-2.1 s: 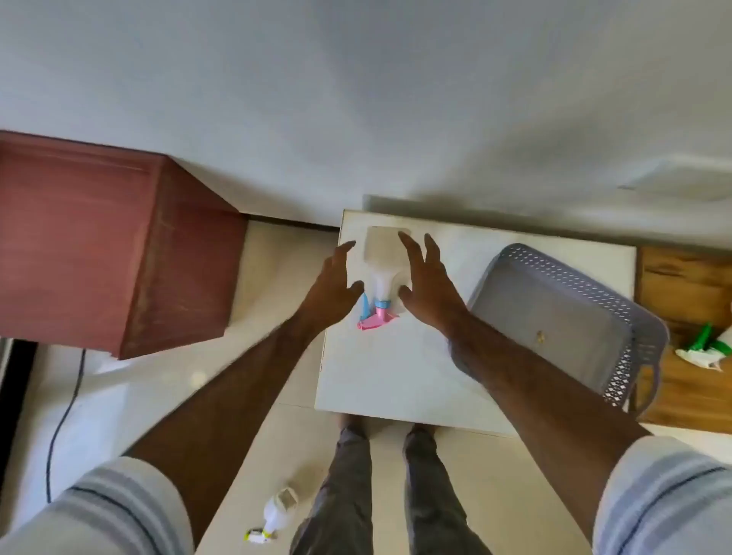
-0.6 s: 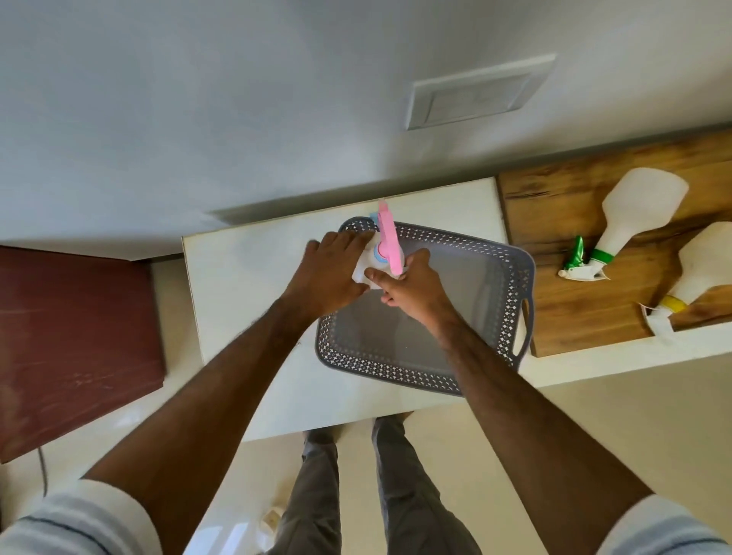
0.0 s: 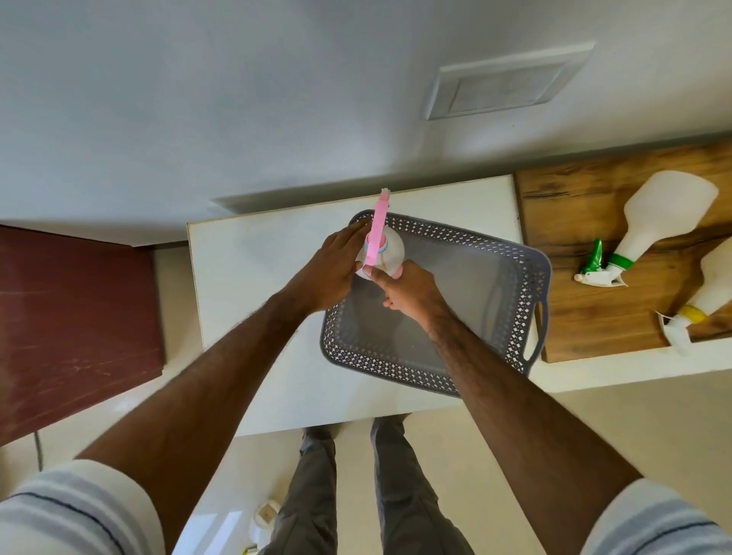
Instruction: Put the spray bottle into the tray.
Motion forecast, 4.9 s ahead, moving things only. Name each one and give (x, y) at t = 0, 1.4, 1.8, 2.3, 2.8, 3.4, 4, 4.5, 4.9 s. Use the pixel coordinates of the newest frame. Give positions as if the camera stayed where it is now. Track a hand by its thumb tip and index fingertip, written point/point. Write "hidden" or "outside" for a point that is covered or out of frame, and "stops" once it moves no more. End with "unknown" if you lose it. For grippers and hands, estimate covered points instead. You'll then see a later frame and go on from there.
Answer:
spray bottle with pink head and blue trigger: (381, 248) (379, 278) stops
spray bottle with green collar and trigger: (654, 221) (628, 221) (657, 251) (562, 290) (434, 265) (430, 265) (436, 277) (440, 286) (440, 286)
gray perforated plastic tray: (432, 307) (432, 307) (432, 307) (432, 307) (432, 307) (434, 311) (446, 318) (448, 325) (448, 325)
left hand: (357, 264)/(372, 223) (626, 265)/(627, 245) (693, 325)/(674, 263) (602, 299)/(584, 283) (367, 292)/(318, 255) (364, 298)/(339, 251) (366, 332)/(339, 284) (372, 352)/(338, 309) (521, 382)/(538, 363)
right hand: (364, 268)/(384, 272) (627, 233)/(682, 225) (676, 259)/(673, 250) (542, 334)/(564, 257) (427, 296)/(438, 244) (421, 295)/(428, 241) (439, 316)/(445, 247) (466, 336)/(475, 277) (645, 348)/(649, 295)

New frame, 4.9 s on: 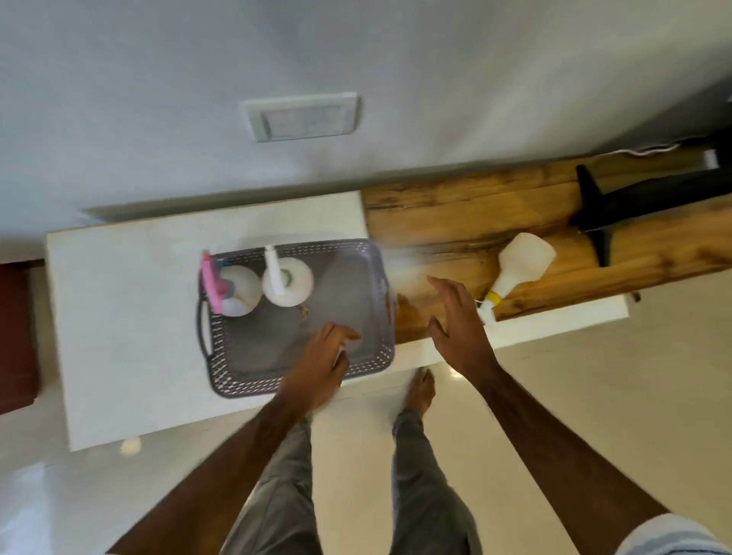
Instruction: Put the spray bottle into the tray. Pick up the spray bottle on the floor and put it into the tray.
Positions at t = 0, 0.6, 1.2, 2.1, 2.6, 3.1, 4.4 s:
spray bottle with yellow collar and white head: (517, 267) (517, 264) (468, 286) (344, 279) (341, 278) (344, 276) hidden
left hand: (341, 356)/(356, 339) (492, 310)/(490, 296) (484, 335)/(443, 275) (211, 358)/(185, 331) (223, 329)/(199, 308) (227, 331)/(199, 315) outside
right hand: (432, 319)/(431, 278) (518, 296)/(506, 276) (477, 269)/(468, 270) (341, 294)/(342, 267) (345, 296)/(336, 271) (353, 300)/(349, 257) outside

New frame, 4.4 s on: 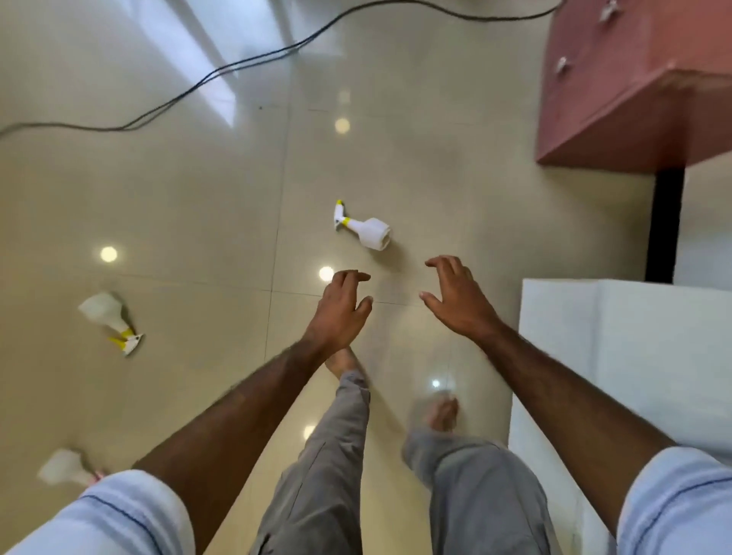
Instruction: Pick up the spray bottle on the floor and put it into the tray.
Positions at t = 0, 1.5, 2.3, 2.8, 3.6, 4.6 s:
spray bottle with yellow collar and yellow nozzle: (366, 230) (382, 164) outside outside outside (709, 502)
left hand: (368, 299)/(368, 277) (394, 173)/(389, 159) outside (706, 482)/(719, 462) (731, 470)/outside (635, 467)/(655, 428)
right hand: (422, 296)/(429, 266) (396, 173)/(392, 163) outside outside (721, 518)/outside (617, 510)/(636, 492)

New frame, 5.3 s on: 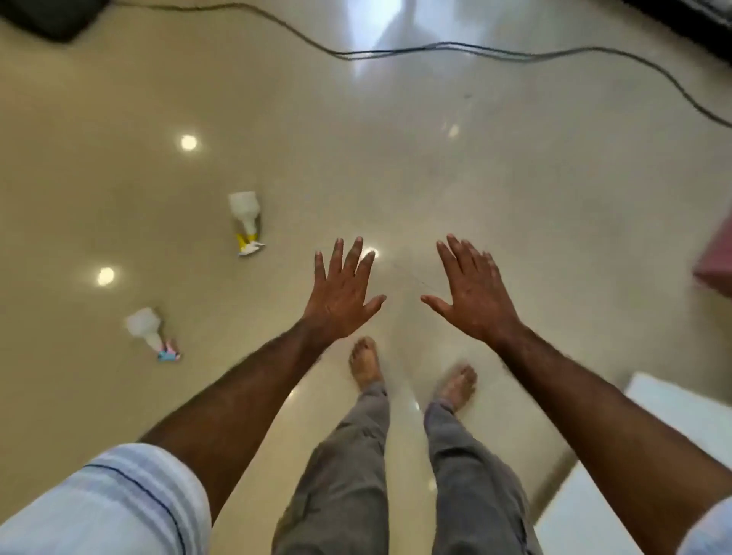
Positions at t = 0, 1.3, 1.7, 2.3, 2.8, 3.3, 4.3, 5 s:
spray bottle with yellow trigger and blue nozzle: (246, 216) (248, 210) (215, 202) (230, 171) outside outside outside outside
left hand: (383, 294)/(368, 251) (225, 248)/(214, 240) (174, 214)/(168, 197) (203, 119)/(247, 153) outside outside outside outside
right hand: (425, 294)/(445, 242) (254, 218)/(245, 220) (205, 204)/(208, 195) (195, 137)/(221, 125) outside outside outside outside

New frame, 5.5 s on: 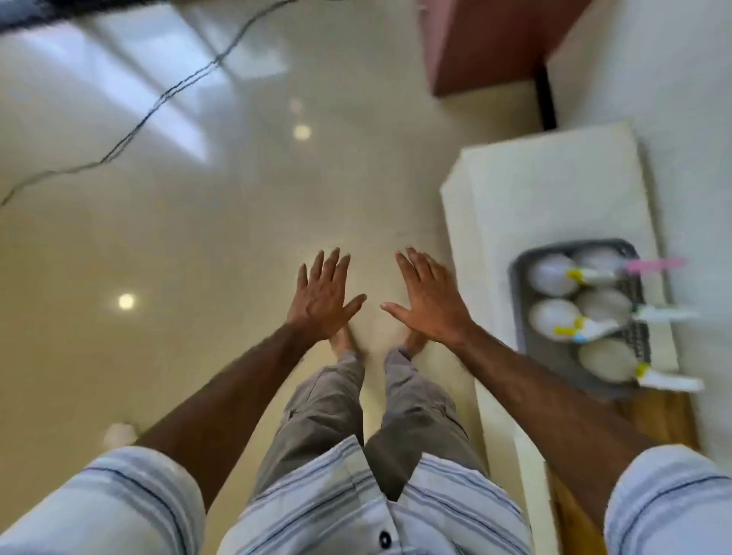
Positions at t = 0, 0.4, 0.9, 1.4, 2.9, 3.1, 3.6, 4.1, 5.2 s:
spray bottle with blue head and pink trigger: (120, 436) (120, 436) (120, 436) (120, 436) outside outside outside (449, 533) (589, 381)
left hand: (363, 293)/(344, 254) (139, 397)/(110, 384) outside (39, 517)/(36, 528) outside outside outside/(140, 551) outside/(448, 493) (550, 275)/(551, 262)
right hand: (380, 304)/(400, 252) (156, 372)/(136, 321) outside (47, 486)/(32, 493) outside outside outside (454, 553)/(496, 531) (595, 392)/(599, 381)

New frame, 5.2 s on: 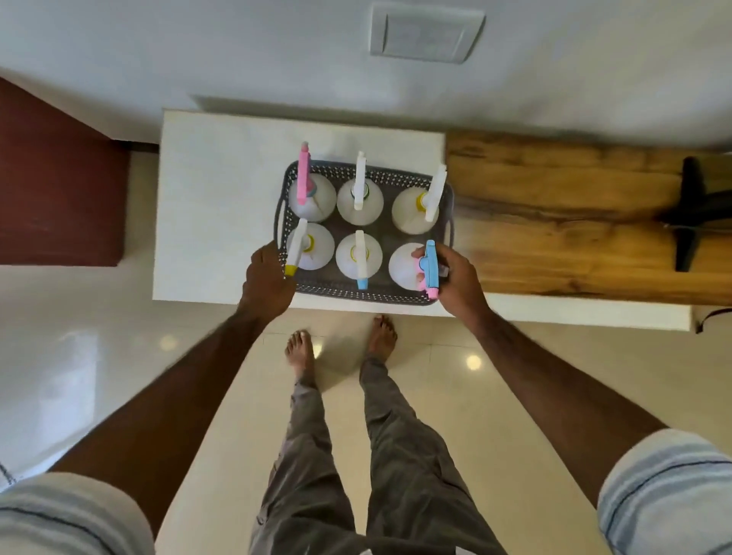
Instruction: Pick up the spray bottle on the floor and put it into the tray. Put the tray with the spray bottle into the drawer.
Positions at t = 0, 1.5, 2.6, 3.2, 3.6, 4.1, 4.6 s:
white drawer: (315, 289) (315, 289) (316, 302) (294, 362) (293, 374) (293, 382) (291, 416)
left hand: (288, 281)/(280, 265) (255, 329)/(260, 326) (246, 334)/(268, 332) (253, 415)/(258, 387) (242, 429)/(256, 422) (244, 455)/(255, 447) (257, 398)/(261, 382)
right hand: (424, 273)/(415, 261) (355, 342)/(344, 341) (347, 338)/(335, 332) (330, 410)/(332, 386) (333, 432)/(330, 421) (335, 460)/(329, 452) (354, 422)/(359, 404)

